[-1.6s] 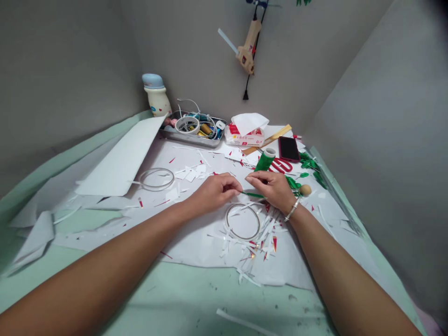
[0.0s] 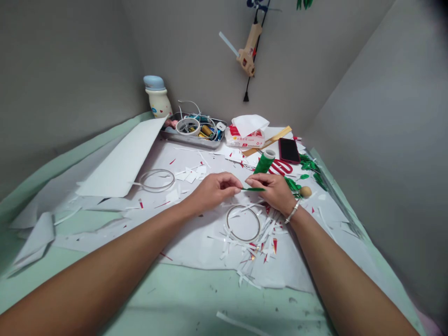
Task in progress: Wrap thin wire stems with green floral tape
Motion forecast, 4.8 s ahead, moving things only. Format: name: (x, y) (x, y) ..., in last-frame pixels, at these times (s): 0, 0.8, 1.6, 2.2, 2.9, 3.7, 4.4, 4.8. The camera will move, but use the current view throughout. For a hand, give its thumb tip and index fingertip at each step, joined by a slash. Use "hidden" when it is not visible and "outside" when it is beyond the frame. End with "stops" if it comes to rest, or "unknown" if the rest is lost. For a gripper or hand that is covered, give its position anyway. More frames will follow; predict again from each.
thin wire stem with green wrapping: (244, 189) (242, 184) (240, 182) (244, 193) (241, 193) (239, 192) (235, 183) (245, 194)
left hand: (239, 191)/(242, 191) (238, 187)/(239, 187) (237, 184)/(238, 184) (238, 194)/(241, 195) (234, 193)/(239, 194) (231, 190)/(236, 192) (229, 182)/(232, 183) (239, 195)/(242, 196)
right hand: (249, 183)/(245, 185) (248, 186)/(243, 188) (246, 187)/(242, 189) (249, 181)/(246, 183) (247, 185)/(243, 187) (244, 188)/(239, 190) (238, 196)/(235, 197) (249, 181)/(246, 183)

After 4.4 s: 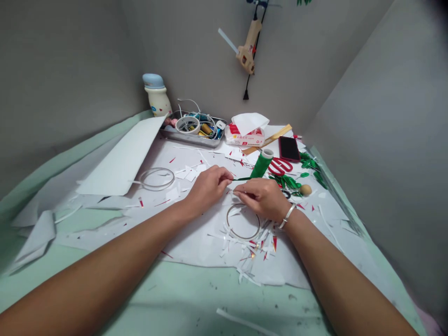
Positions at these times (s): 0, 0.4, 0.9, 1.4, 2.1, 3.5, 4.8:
thin wire stem with green wrapping: (234, 182) (244, 192) (235, 184) (239, 180) (242, 186) (243, 193) (235, 180)
left hand: (228, 181)/(231, 182) (238, 194)/(242, 195) (229, 183)/(233, 183) (235, 182)/(236, 182) (238, 188)/(239, 188) (235, 194)/(240, 196) (231, 179)/(233, 179)
right hand: (237, 195)/(234, 196) (249, 180)/(245, 182) (238, 193)/(234, 194) (244, 187)/(240, 189) (247, 183)/(244, 184) (248, 181)/(244, 183) (238, 196)/(233, 198)

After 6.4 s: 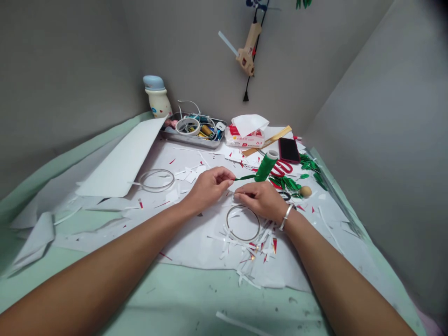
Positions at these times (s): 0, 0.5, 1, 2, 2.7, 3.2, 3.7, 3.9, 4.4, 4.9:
thin wire stem with green wrapping: (236, 181) (234, 180) (235, 179) (243, 193) (242, 195) (232, 183) (237, 181) (230, 179) (240, 183) (237, 190)
left hand: (233, 183)/(235, 181) (231, 180)/(234, 178) (231, 179)/(233, 177) (237, 196)/(242, 197) (236, 197)/(242, 200) (226, 184)/(230, 185) (234, 182)/(235, 182) (225, 180)/(227, 181) (236, 184)/(239, 185) (231, 190)/(235, 192)
right hand: (239, 196)/(235, 200) (238, 197)/(235, 199) (240, 194)/(236, 196) (248, 181)/(245, 183) (248, 181)/(244, 183) (238, 193)/(233, 194) (239, 190)/(235, 192) (235, 196)/(231, 198) (243, 186)/(239, 188) (243, 186)/(238, 187)

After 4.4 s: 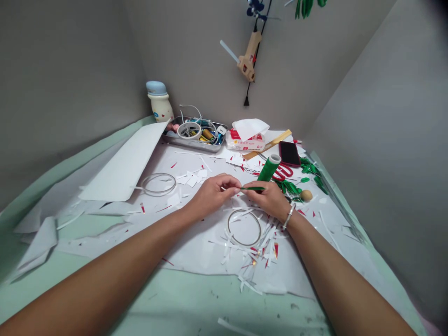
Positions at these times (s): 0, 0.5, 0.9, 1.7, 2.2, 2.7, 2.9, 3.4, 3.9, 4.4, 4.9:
thin wire stem with green wrapping: (242, 189) (239, 196) (236, 185) (236, 185) (245, 199) (235, 190) (243, 199) (233, 188) (242, 189) (243, 199) (234, 183)
left hand: (238, 190)/(241, 191) (233, 196)/(237, 197) (233, 186)/(234, 186) (233, 185)/(234, 186) (239, 200)/(243, 201) (228, 189)/(231, 190) (236, 200)/(241, 201) (228, 188)/(231, 189) (238, 190)/(239, 191) (235, 198)/(241, 201) (229, 182)/(231, 183)
right hand: (245, 191)/(241, 194) (245, 192)/(240, 193) (240, 200)/(236, 204) (239, 202)/(235, 206) (251, 184)/(248, 186) (240, 198)/(235, 200) (251, 186)/(246, 187) (238, 201)/(234, 203) (246, 192)/(242, 194) (249, 187)/(244, 189) (239, 202)/(235, 205)

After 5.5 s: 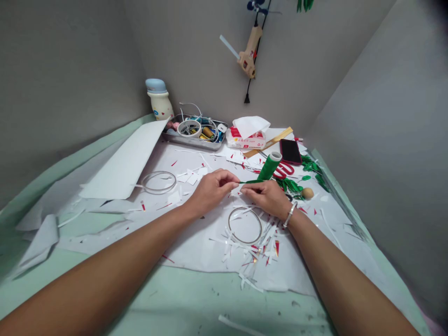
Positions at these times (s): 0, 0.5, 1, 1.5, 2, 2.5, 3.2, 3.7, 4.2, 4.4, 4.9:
thin wire stem with green wrapping: (240, 184) (238, 188) (242, 188) (238, 194) (240, 184) (243, 195) (238, 192) (236, 182) (245, 196) (241, 186) (244, 197)
left hand: (236, 184)/(237, 184) (230, 188)/(234, 190) (238, 190)/(240, 191) (233, 194)/(236, 195) (237, 186)/(238, 186) (236, 196)/(240, 197) (234, 193)/(238, 195) (233, 183)/(234, 183) (239, 197)/(243, 199) (237, 187)/(239, 187) (237, 197)/(242, 199)
right hand: (244, 192)/(241, 194) (245, 190)/(239, 191) (248, 187)/(244, 189) (244, 192)/(238, 194) (243, 193)/(239, 195) (251, 184)/(246, 185) (244, 192)/(238, 194) (238, 199)/(235, 202) (253, 182)/(249, 184) (245, 192)/(241, 194) (250, 185)/(244, 187)

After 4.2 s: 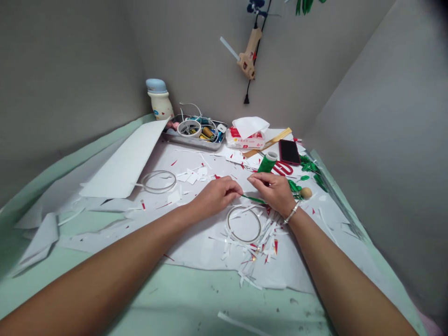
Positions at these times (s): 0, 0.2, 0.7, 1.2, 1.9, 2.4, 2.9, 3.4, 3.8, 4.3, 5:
thin wire stem with green wrapping: (244, 194) (240, 184) (243, 195) (234, 182) (237, 183) (244, 194) (234, 183) (243, 192) (234, 184) (240, 184) (244, 192)
left hand: (238, 196)/(242, 197) (236, 186)/(238, 186) (237, 196)/(241, 198) (230, 183)/(232, 183) (234, 183)/(235, 183) (237, 197)/(241, 199) (229, 183)/(231, 183) (239, 194)/(242, 195) (229, 183)/(231, 184) (237, 186)/(238, 186) (239, 193)/(243, 195)
right hand: (252, 181)/(248, 183) (245, 191)/(240, 193) (249, 184)/(244, 185) (236, 200)/(233, 203) (242, 193)/(238, 195) (251, 182)/(247, 183) (236, 199)/(232, 200) (249, 184)/(246, 186) (239, 198)/(234, 199) (245, 190)/(241, 192) (249, 184)/(246, 187)

